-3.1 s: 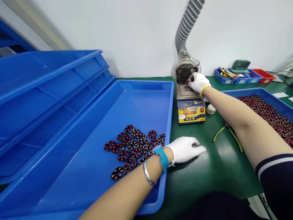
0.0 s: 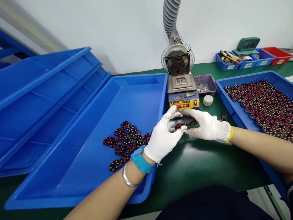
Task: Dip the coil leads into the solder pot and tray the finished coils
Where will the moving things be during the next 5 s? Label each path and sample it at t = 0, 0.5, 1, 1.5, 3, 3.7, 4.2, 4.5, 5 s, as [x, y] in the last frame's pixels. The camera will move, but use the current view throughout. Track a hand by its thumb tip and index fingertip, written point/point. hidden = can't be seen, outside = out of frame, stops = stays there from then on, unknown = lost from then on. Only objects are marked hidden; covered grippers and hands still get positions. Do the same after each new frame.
black coil with red and copper windings: [180, 126] [180, 126] [182, 128] [185, 125] [184, 117] [193, 97] [186, 66] [184, 69] [181, 67]
left hand: [186, 127]/[176, 106] [184, 130]/[175, 104] [184, 131]/[181, 108] [185, 130]/[185, 133] [172, 118]/[174, 122] [187, 132]/[189, 136] [193, 147]/[192, 139] [193, 148]/[191, 140] [192, 141]/[192, 131]
right hand: [186, 132]/[179, 112] [186, 128]/[185, 123] [187, 132]/[181, 121] [188, 129]/[185, 122] [184, 121]/[185, 115] [192, 98]/[194, 95] [183, 69]/[186, 67] [182, 72]/[184, 69] [178, 70]/[181, 67]

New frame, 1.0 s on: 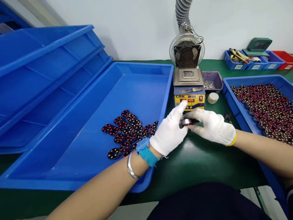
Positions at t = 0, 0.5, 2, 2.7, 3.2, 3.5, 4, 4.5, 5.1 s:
black coil with red and copper windings: [187, 122] [190, 120] [191, 111] [202, 92] [195, 60] [193, 63] [190, 59] [172, 101] [186, 86]
left hand: [189, 126]/[188, 102] [190, 125]/[190, 128] [180, 110]/[180, 116] [193, 127]/[193, 132] [196, 143]/[194, 134] [196, 143]/[193, 135] [196, 136]/[196, 127] [178, 105]/[176, 102] [184, 109]/[184, 108]
right hand: [192, 127]/[186, 116] [193, 124]/[191, 117] [191, 115]/[192, 109] [201, 93]/[202, 90] [192, 63]/[195, 61] [191, 66]/[193, 63] [188, 62]/[191, 60] [172, 100]/[169, 89] [187, 88]/[185, 83]

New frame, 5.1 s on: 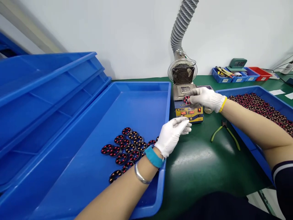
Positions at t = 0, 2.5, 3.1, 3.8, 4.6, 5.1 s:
black coil with red and copper windings: hidden hidden [158, 117] [195, 130] [198, 135] [196, 131]
left hand: [189, 120]/[188, 119] [167, 130]/[164, 133] [162, 118]/[165, 116] [201, 134]/[197, 133] [197, 140]/[192, 140] [199, 137]/[198, 125]
right hand: [188, 102]/[186, 98] [227, 104]/[225, 102] [195, 144]/[189, 138] [197, 136]/[191, 124] [201, 136]/[192, 128] [201, 133]/[194, 125]

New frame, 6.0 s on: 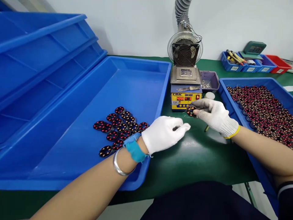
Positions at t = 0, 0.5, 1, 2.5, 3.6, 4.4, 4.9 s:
black coil with red and copper windings: [191, 111] [191, 107] hidden [174, 96] [184, 62] [179, 100] [188, 62]
left hand: [192, 125]/[178, 134] [172, 103]/[173, 108] [190, 119]/[183, 125] [178, 104]/[177, 101] [188, 117]/[187, 111] [180, 106]/[180, 100] [182, 109]/[183, 104]

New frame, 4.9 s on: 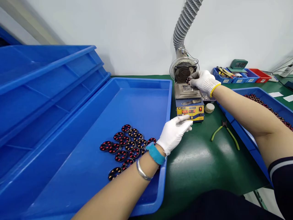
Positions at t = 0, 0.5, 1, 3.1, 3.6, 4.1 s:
black coil with red and copper windings: [190, 80] [189, 87] [189, 85] hidden hidden hidden
flat metal scraper: [190, 102] [190, 102] [190, 102] [190, 102] [190, 103] [197, 85]
left hand: [192, 121]/[190, 116] [195, 124]/[192, 119] [195, 125]/[193, 119] [160, 139]/[159, 140] [161, 142]/[160, 139] [160, 141]/[161, 137]
right hand: [190, 83]/[191, 81] [190, 89]/[191, 87] [190, 87]/[191, 85] [225, 97]/[223, 96] [198, 108]/[194, 105] [199, 86]/[197, 85]

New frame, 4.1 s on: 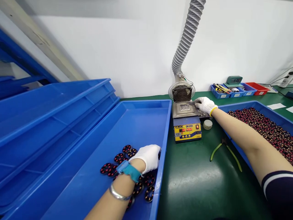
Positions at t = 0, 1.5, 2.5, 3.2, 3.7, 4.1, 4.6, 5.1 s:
flat metal scraper: [194, 103] [187, 104] [188, 105] [188, 104] [194, 107] [189, 109] stops
right hand: [196, 104]/[195, 103] [193, 104]/[190, 102] [193, 107]/[190, 105] [195, 107]/[192, 104] [199, 109]/[196, 106] [193, 112]/[191, 111] [189, 112]/[189, 113] [189, 113]/[190, 113]

